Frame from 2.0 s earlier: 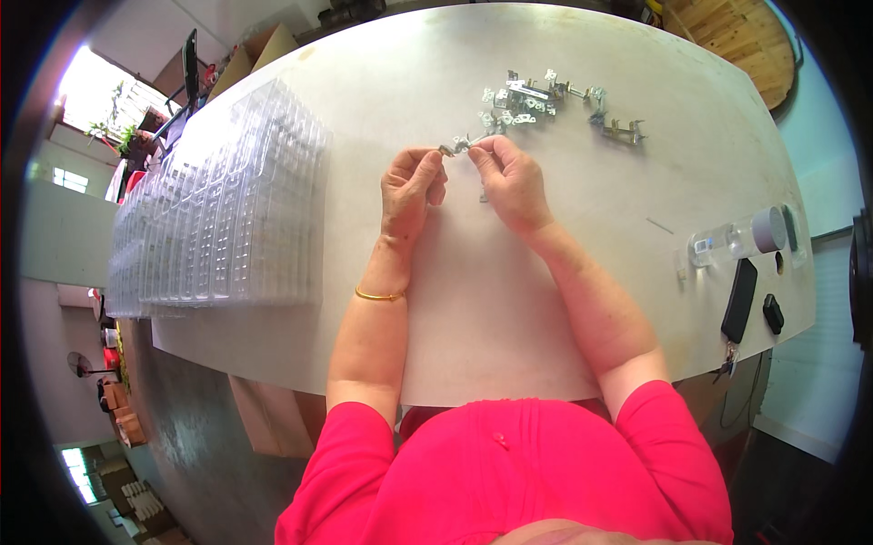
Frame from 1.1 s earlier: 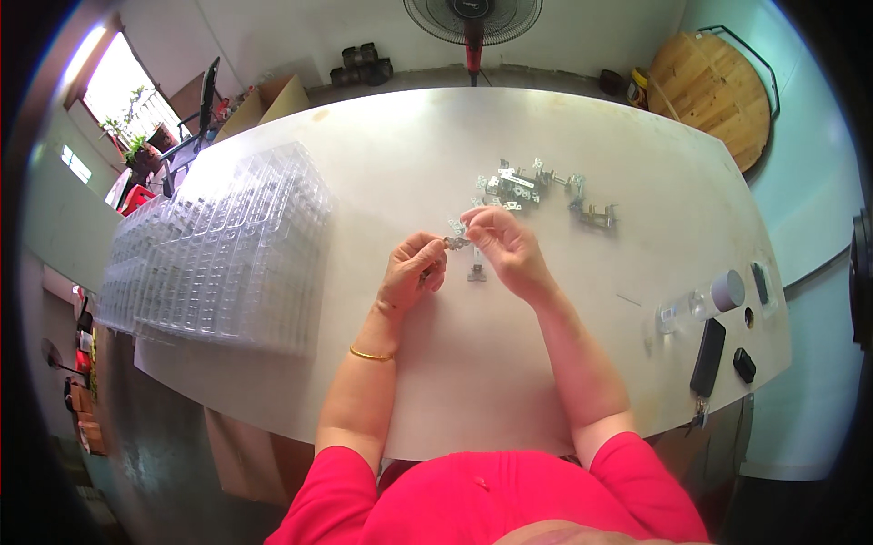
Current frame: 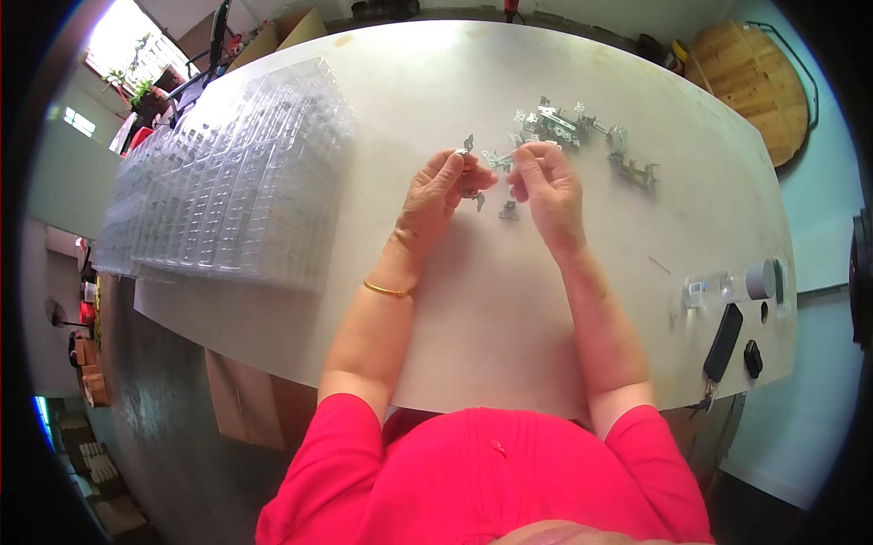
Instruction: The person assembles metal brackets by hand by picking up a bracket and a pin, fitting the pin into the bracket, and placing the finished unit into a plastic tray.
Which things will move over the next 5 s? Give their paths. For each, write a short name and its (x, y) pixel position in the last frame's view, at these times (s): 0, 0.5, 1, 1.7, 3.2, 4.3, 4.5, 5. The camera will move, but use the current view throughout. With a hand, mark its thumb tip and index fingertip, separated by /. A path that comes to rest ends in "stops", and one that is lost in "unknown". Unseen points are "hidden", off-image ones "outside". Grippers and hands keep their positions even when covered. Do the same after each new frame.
silver metal bracket: (469, 174) (475, 176) (479, 175) (506, 172) (483, 189) (496, 177) (500, 165) (488, 153)
thin metal pin: (507, 158) (489, 165) (490, 164) hidden (488, 167) (514, 150) (517, 144) (495, 166)
left hand: (453, 157)/(474, 160) (463, 160)/(480, 173) (471, 168)/(481, 178) (505, 182)/(509, 197) (482, 181)/(494, 192) (481, 180)/(503, 180) (484, 183)/(503, 176) (478, 176)/(484, 153)
right hand: (519, 152)/(516, 155) (499, 169)/(499, 169) (497, 172)/(501, 161) (524, 161)/(522, 161) (509, 168)/(499, 173) (520, 155)/(518, 157) (523, 153)/(525, 153) (504, 173)/(504, 175)

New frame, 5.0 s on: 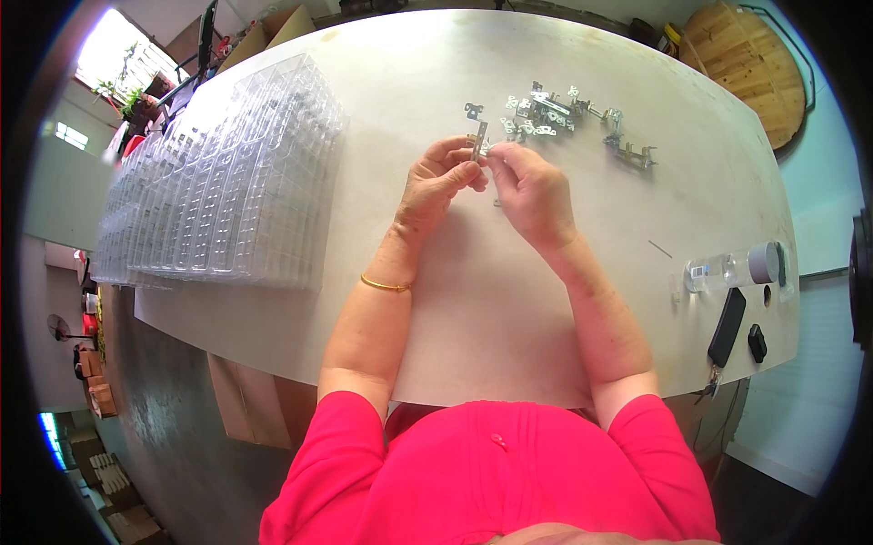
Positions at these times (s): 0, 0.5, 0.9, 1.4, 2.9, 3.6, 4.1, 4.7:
silver metal bracket: (479, 140) (480, 140) (497, 164) (501, 159) (146, 192) (175, 223) (183, 204) hidden
thin metal pin: (486, 154) (488, 155) hidden hidden (345, 396) (344, 400) stops
left hand: (469, 164)/(475, 141) (472, 163)/(473, 141) (485, 172)/(490, 152) (500, 174)/(496, 159) (153, 206)/(150, 210) (171, 217)/(172, 218) (174, 216)/(173, 211) (179, 209)/(170, 207)
right hand: (496, 160)/(496, 163) (500, 161)/(501, 165) (503, 151)/(500, 148) (509, 146)/(504, 144) (356, 390)/(353, 387) stops

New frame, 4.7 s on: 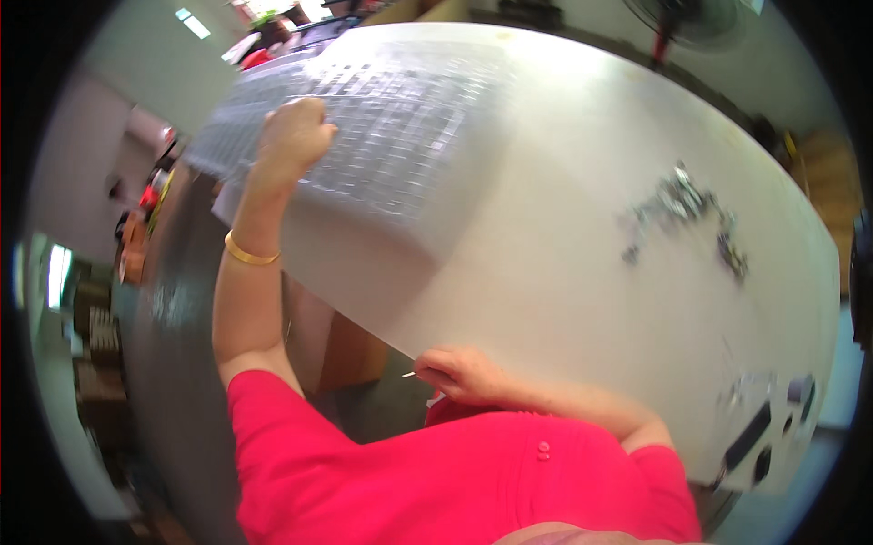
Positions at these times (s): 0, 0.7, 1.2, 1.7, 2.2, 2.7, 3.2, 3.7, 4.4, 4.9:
thin metal pin: (411, 375) hidden hidden (659, 267) (652, 270) (648, 270) (667, 270) (649, 271) (648, 271) (653, 279)
silver metal bracket: (633, 240) (633, 240) (644, 231) (633, 261) (635, 264) (635, 273) (644, 270) (636, 263) (640, 273) (638, 293)
left hand: (328, 129)/(317, 123) (641, 233)/(619, 214) (636, 228)/(632, 215) (626, 255)/(636, 253) (630, 261)/(635, 257) (632, 277)/(638, 270) (630, 270)/(639, 269) (627, 254)/(636, 254) (629, 272)/(640, 265) (634, 296)/(633, 288)
right hand: (426, 372)/(425, 369) (484, 396)/(481, 396) (550, 372)/(543, 370) (662, 277)/(653, 278) (655, 282)/(648, 285) (649, 284)/(648, 278) (665, 280)/(662, 280) (651, 282)/(644, 284) (655, 284)/(648, 281) (651, 287)/(643, 290)

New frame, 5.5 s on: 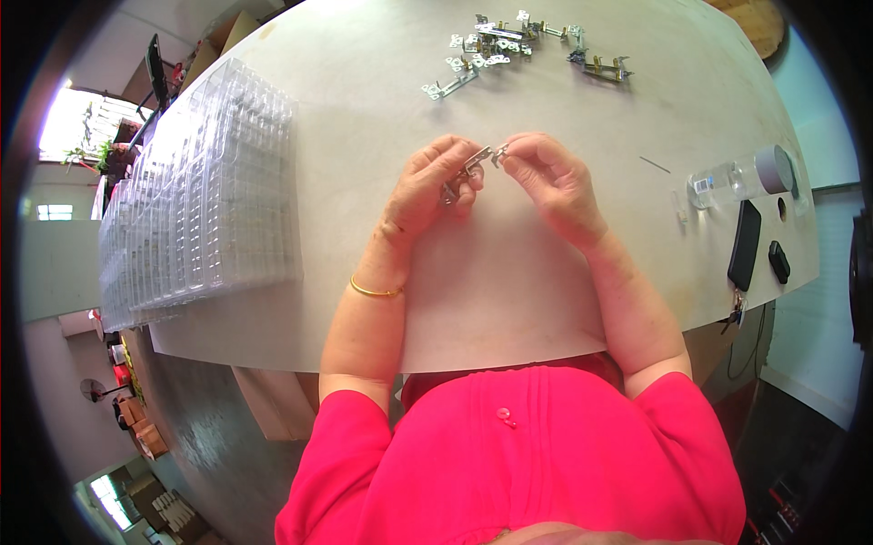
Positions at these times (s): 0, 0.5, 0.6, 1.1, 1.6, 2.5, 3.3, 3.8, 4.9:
thin metal pin: (503, 150) (526, 131) (517, 138) (495, 148) (494, 151) (497, 157) (497, 148) (492, 155) (504, 150)
silver metal bracket: (471, 165) (480, 143) (472, 145) (474, 165) (473, 167) (489, 170) (470, 168) (494, 172) (496, 171)
left hand: (460, 143)/(480, 153) (459, 140)/(477, 121) (453, 137)/(475, 123) (461, 142)/(489, 154) (467, 148)/(489, 163) (499, 172)/(500, 177) (461, 144)/(487, 164) (492, 174)/(496, 176) (509, 182)/(490, 186)
right hand: (507, 165)/(507, 162) (533, 137)/(523, 138) (525, 141)/(515, 145) (506, 157)/(501, 160) (505, 158)/(500, 163) (511, 163)/(511, 159) (508, 154)/(507, 162) (517, 154)/(502, 159) (514, 148)/(510, 152)

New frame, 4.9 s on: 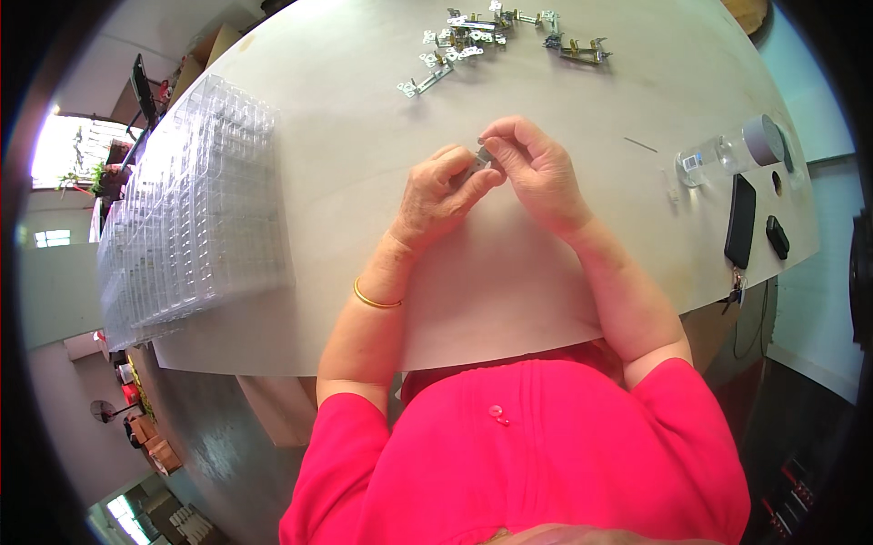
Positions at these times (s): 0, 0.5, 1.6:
thin metal pin: (482, 142) (500, 121) hidden
silver metal bracket: (476, 163) (485, 153) (473, 134)
left hand: (490, 174)/(472, 179) (476, 170)/(488, 156) (481, 168)/(473, 134)
right hand: (492, 139)/(488, 143) (506, 124)/(502, 123) (493, 153)/(491, 150)

